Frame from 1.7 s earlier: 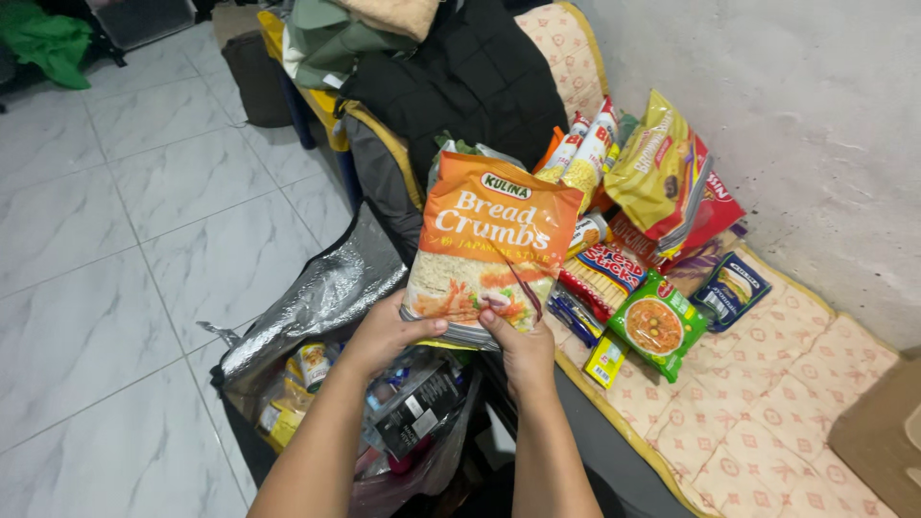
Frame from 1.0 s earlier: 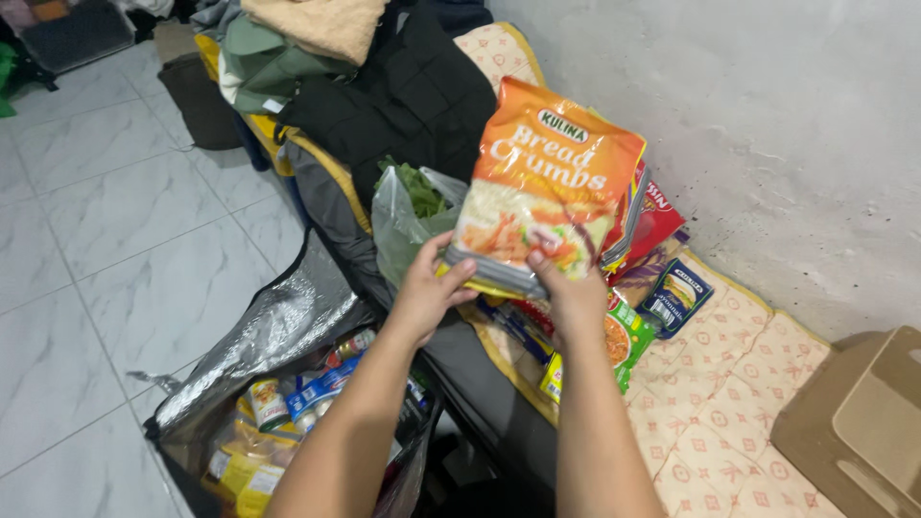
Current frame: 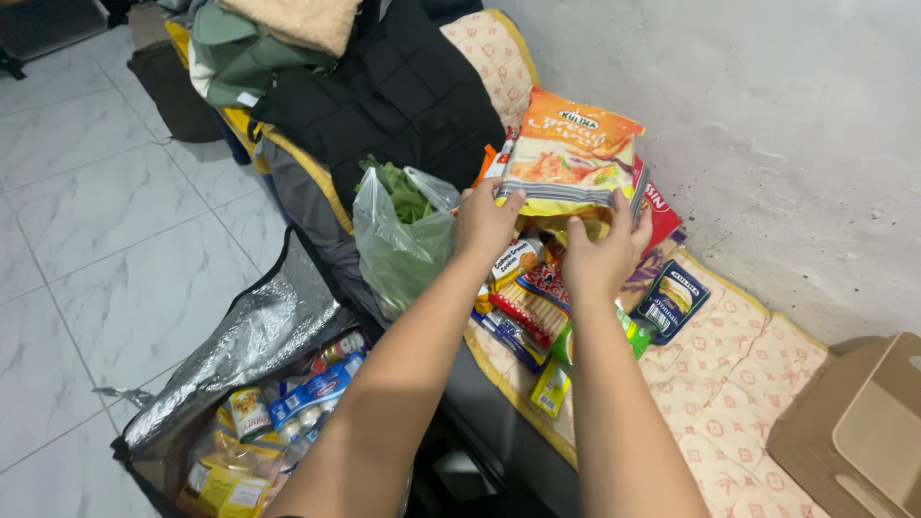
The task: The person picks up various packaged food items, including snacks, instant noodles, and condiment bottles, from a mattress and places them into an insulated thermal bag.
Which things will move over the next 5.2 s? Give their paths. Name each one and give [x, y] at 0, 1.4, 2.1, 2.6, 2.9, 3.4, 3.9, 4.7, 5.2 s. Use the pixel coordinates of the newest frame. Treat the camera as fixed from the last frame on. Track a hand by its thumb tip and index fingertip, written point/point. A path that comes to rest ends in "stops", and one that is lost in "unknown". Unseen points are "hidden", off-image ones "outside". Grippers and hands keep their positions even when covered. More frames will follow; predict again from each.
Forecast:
blue Yakult Light pack: [315, 396] [315, 396] [315, 396] [315, 396] [315, 396] [330, 390] [338, 390] [324, 423] [376, 402]
left hand: [521, 194]/[497, 182] [284, 438]/[282, 431] [250, 443]/[219, 424] [261, 455]/[227, 438] [263, 421]/[228, 407] [345, 429]/[328, 376] [330, 426]/[324, 373] [322, 430]/[329, 408] [363, 388]/[386, 371]
right hand: [572, 222]/[618, 191] [402, 345]/[386, 348] [400, 346]/[387, 348] [402, 346]/[389, 349] [403, 343]/[390, 347] [417, 338]/[404, 340] [422, 335]/[407, 337] [414, 358]/[409, 363] [436, 348]/[398, 354]

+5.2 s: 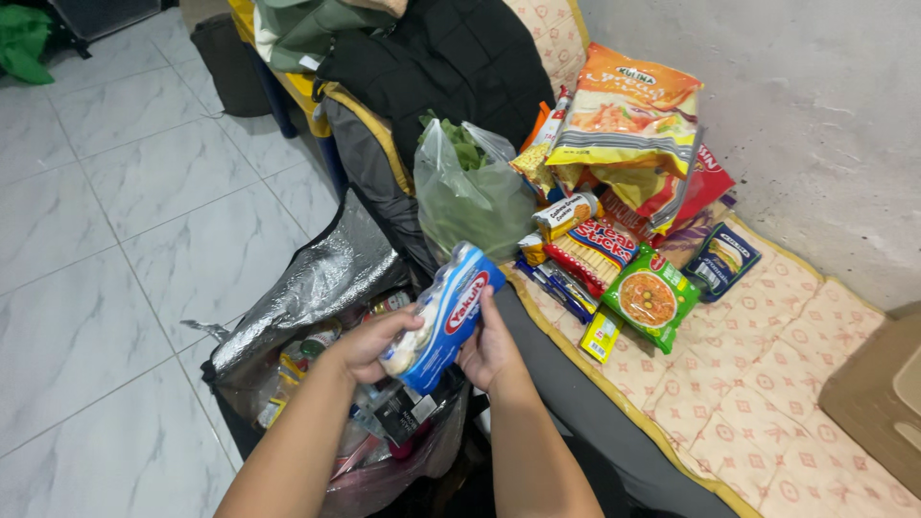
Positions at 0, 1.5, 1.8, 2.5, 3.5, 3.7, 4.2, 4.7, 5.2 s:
blue Yakult Light pack: [443, 318] [616, 247] [609, 248] [593, 234] stops
clear biscuit tray with black label: [410, 407] [410, 407] [410, 407] [410, 407] [410, 407] [410, 407] [410, 407] [410, 407] [430, 374]
left hand: [421, 318]/[440, 308] [583, 248]/[576, 244] [573, 251]/[570, 250] [563, 245]/[551, 253] [535, 256]/[523, 258] [492, 261]/[490, 263] [394, 275]/[398, 280] [400, 319]/[400, 321] [427, 395]/[403, 366]
right hand: [488, 286]/[450, 294] [625, 290]/[607, 274] [614, 284]/[620, 275] [617, 283]/[593, 262] [581, 290]/[575, 282] [546, 294]/[543, 291] [471, 254]/[457, 262] [472, 246]/[456, 255] [482, 244]/[463, 253]

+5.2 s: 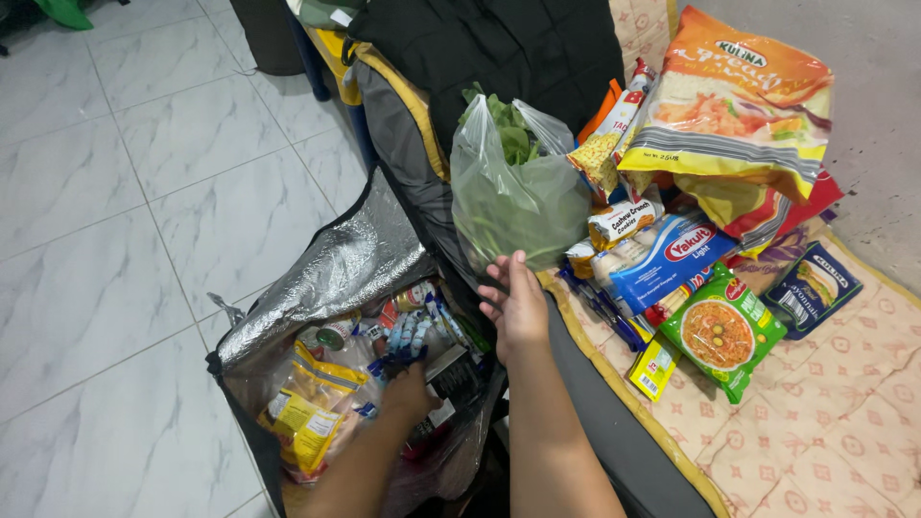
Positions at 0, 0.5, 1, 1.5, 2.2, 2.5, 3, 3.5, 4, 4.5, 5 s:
clear biscuit tray with black label: [446, 393] [452, 391] [446, 396] [409, 385] [436, 375] [457, 361] [436, 352] [388, 399] [426, 423] [428, 436] [428, 436]
left hand: [442, 406]/[419, 370] [444, 422]/[424, 387] [430, 424]/[419, 394] [401, 401]/[384, 374] [442, 394]/[440, 351] [464, 409]/[472, 361] [436, 327]/[427, 313] [403, 389]/[390, 375] [435, 432]/[413, 398] [424, 404]/[420, 389] [468, 320]/[454, 321]
right hand: [521, 256]/[497, 262] [522, 255]/[499, 263] [523, 265]/[501, 272] [466, 310]/[469, 321] [469, 321]/[442, 331] [481, 322]/[465, 318] [455, 320]/[453, 307] [466, 318]/[465, 338] [472, 319]/[484, 319] [476, 332]/[485, 321] [480, 341]/[484, 323]

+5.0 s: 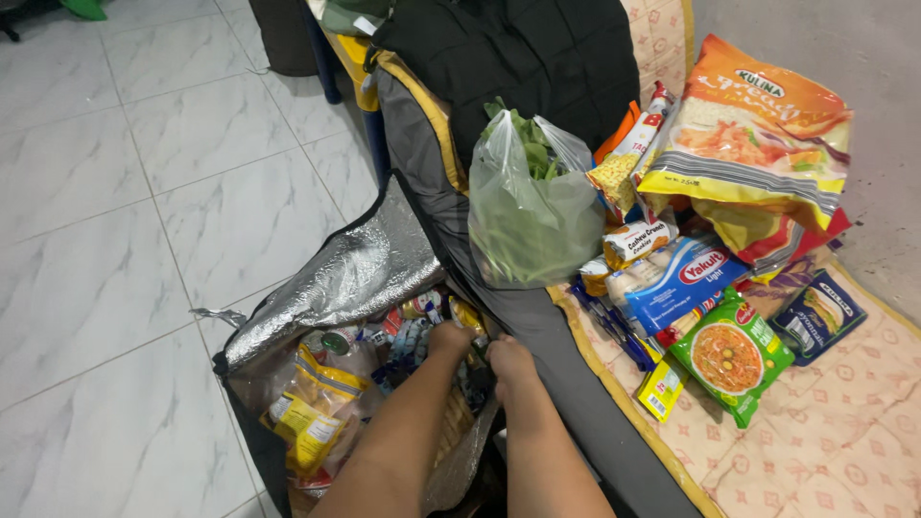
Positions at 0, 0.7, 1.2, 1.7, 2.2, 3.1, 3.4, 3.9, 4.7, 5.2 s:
blue Yakult Light pack: [678, 282] [678, 282] [678, 282] [678, 282] [678, 282] [678, 282] [678, 282] [678, 282] [687, 317] [700, 337]
yellow Egg Cracklets packet: [463, 315] [453, 335] [515, 325] [631, 274] [684, 272] [686, 265] [686, 265] [686, 265] [675, 266] [676, 256]
left hand: [475, 329]/[461, 329] [431, 341]/[439, 337] [493, 364]/[490, 342] [594, 303]/[591, 286] [654, 285]/[636, 249] [589, 282]/[565, 263] [467, 329]/[453, 317] [591, 300]/[575, 284] [635, 295]/[633, 301] [628, 320]/[617, 306]
right hand: [488, 352]/[493, 333] [468, 337]/[466, 338] [517, 343]/[532, 327] [618, 353]/[589, 334] [622, 355]/[596, 335] [590, 335]/[563, 319] [546, 320]/[519, 311] [661, 295]/[686, 301] [704, 312]/[707, 312] [696, 292]/[715, 283]

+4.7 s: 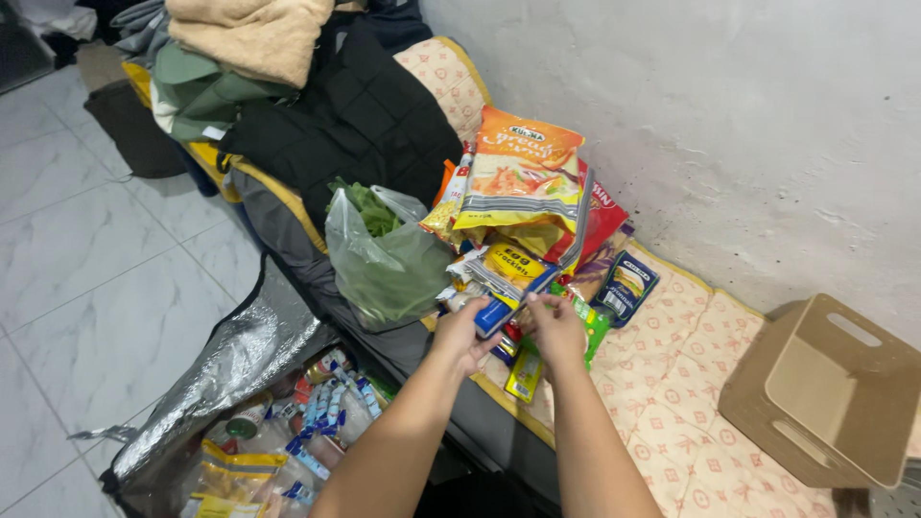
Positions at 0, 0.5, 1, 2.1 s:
blue Yakult Light pack: [497, 304] [482, 314] [383, 349] [564, 256]
left hand: [486, 298]/[489, 303] [473, 318]/[468, 310] [355, 354]/[353, 338] [508, 286]/[501, 264]
right hand: [531, 297]/[537, 297] [526, 284]/[540, 274] [529, 312]/[537, 305] [571, 257]/[539, 267]

